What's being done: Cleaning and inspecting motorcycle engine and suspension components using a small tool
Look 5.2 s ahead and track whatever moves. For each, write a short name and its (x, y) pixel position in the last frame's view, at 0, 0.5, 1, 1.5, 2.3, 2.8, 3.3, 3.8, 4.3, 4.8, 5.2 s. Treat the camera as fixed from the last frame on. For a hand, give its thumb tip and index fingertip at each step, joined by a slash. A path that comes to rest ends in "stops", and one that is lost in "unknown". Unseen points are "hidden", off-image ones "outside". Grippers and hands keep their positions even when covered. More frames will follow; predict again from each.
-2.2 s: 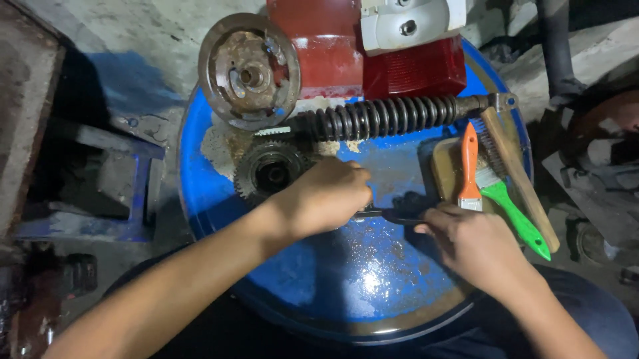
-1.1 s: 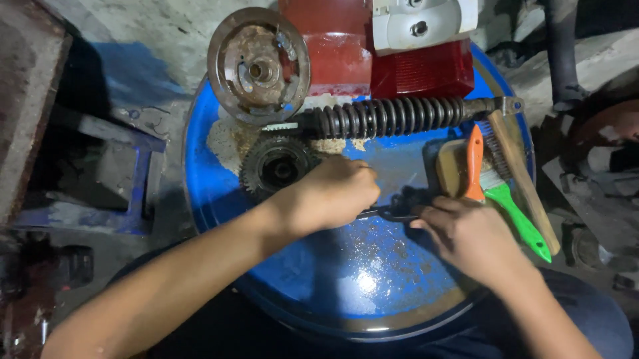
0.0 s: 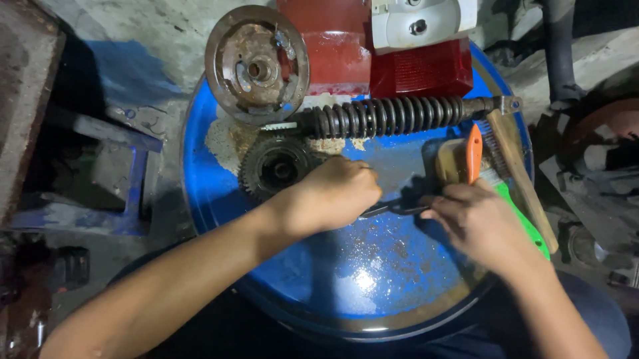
small black-handled cleaning brush: (401, 209) (412, 208) (399, 207) (401, 201) (397, 190) (404, 183) (397, 190) (396, 189) (411, 183) (394, 213) (395, 208)
left hand: (355, 194)/(359, 201) (357, 195)/(360, 203) (356, 195)/(360, 202) (357, 196)/(359, 202) (358, 193)/(362, 199) (361, 196)/(359, 203) (364, 194)/(362, 202) (369, 195)/(370, 201) (358, 198)/(358, 202) (358, 199)/(358, 201) (350, 198)/(352, 202)
right hand: (426, 219)/(425, 206) (444, 223)/(443, 208) (433, 216)/(414, 195) (429, 205)/(421, 195) (419, 191)/(400, 177) (431, 183)/(410, 166) (417, 196)/(401, 183) (415, 189)/(398, 175) (458, 191)/(431, 164) (432, 285)/(409, 213) (417, 237)/(402, 203)

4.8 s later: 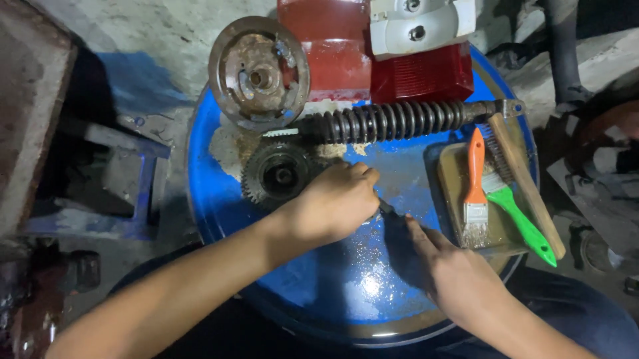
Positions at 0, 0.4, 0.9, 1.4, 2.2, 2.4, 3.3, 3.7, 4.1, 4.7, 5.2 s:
right hand: (435, 291)/(411, 218) (419, 242)/(403, 208) (420, 235)/(403, 216) (413, 226)/(397, 212) (421, 239)/(405, 207) (422, 239)/(404, 204) (419, 235)/(403, 211) (415, 231)/(400, 216) (416, 233)/(402, 207) (424, 248)/(407, 218) (420, 250)/(407, 217)

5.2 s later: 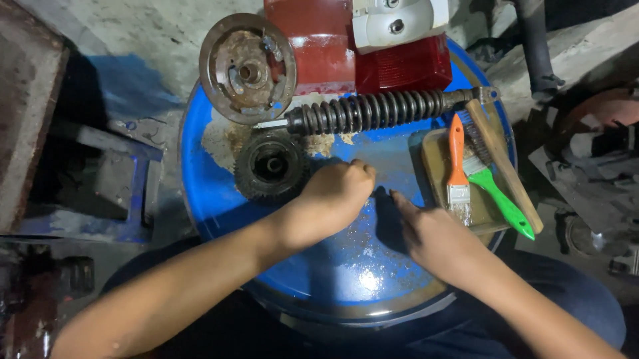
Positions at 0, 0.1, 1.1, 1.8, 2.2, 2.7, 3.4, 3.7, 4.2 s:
small black-handled cleaning brush: (384, 195) (383, 191) (383, 187) (383, 172) (379, 171) (390, 177) (391, 176) (390, 180) (392, 185)
left hand: (351, 183)/(356, 188) (351, 182)/(356, 188) (352, 185)/(359, 189) (353, 185)/(361, 187) (360, 178)/(368, 183) (359, 182)/(367, 186) (358, 179)/(365, 184) (368, 186)/(367, 190) (366, 184)/(369, 181)
right hand: (406, 229)/(394, 199) (405, 226)/(392, 197) (402, 219)/(391, 191) (407, 195)/(393, 179) (400, 202)/(401, 192) (410, 194)/(403, 191) (405, 195)/(398, 194) (406, 193)/(398, 191) (413, 209)/(402, 202)

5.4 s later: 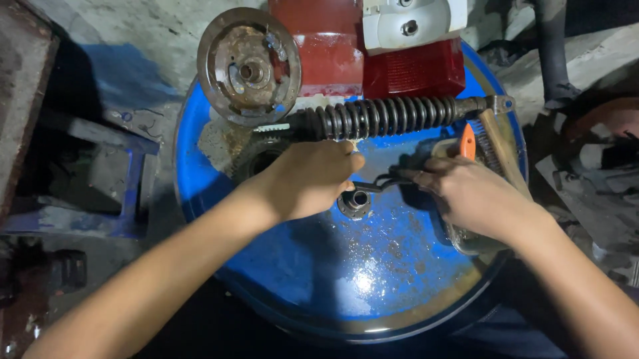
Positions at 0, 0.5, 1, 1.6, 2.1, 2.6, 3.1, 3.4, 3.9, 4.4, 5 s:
small black-handled cleaning brush: (391, 182) (383, 171) (386, 169) (389, 172) (389, 172) (390, 175) (394, 185) (397, 188) (392, 188) (394, 197) (376, 219)
left hand: (347, 183)/(346, 173) (342, 192)/(349, 202) (354, 205)/(351, 208) (366, 207)/(358, 208) (367, 205)/(361, 209) (368, 209)/(356, 207) (366, 193)/(367, 205) (359, 202)/(358, 208) (361, 205)/(358, 208) (362, 194)/(361, 203) (357, 197)/(359, 203)
right hand: (451, 205)/(405, 172) (421, 180)/(387, 156) (424, 176)/(390, 159) (430, 183)/(386, 163) (421, 183)/(389, 165) (410, 195)/(386, 173) (439, 215)/(408, 191) (452, 219)/(413, 181) (436, 224)/(402, 183) (421, 228)/(402, 209) (408, 249)/(386, 215)

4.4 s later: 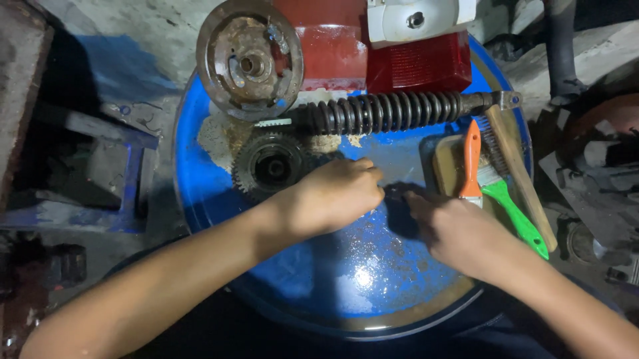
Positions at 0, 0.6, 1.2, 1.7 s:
small black-handled cleaning brush: (396, 193) (378, 216) (375, 213) (377, 210)
right hand: (424, 225)/(405, 206) (410, 246)/(388, 212) (407, 248)/(386, 208) (384, 247)/(374, 200)

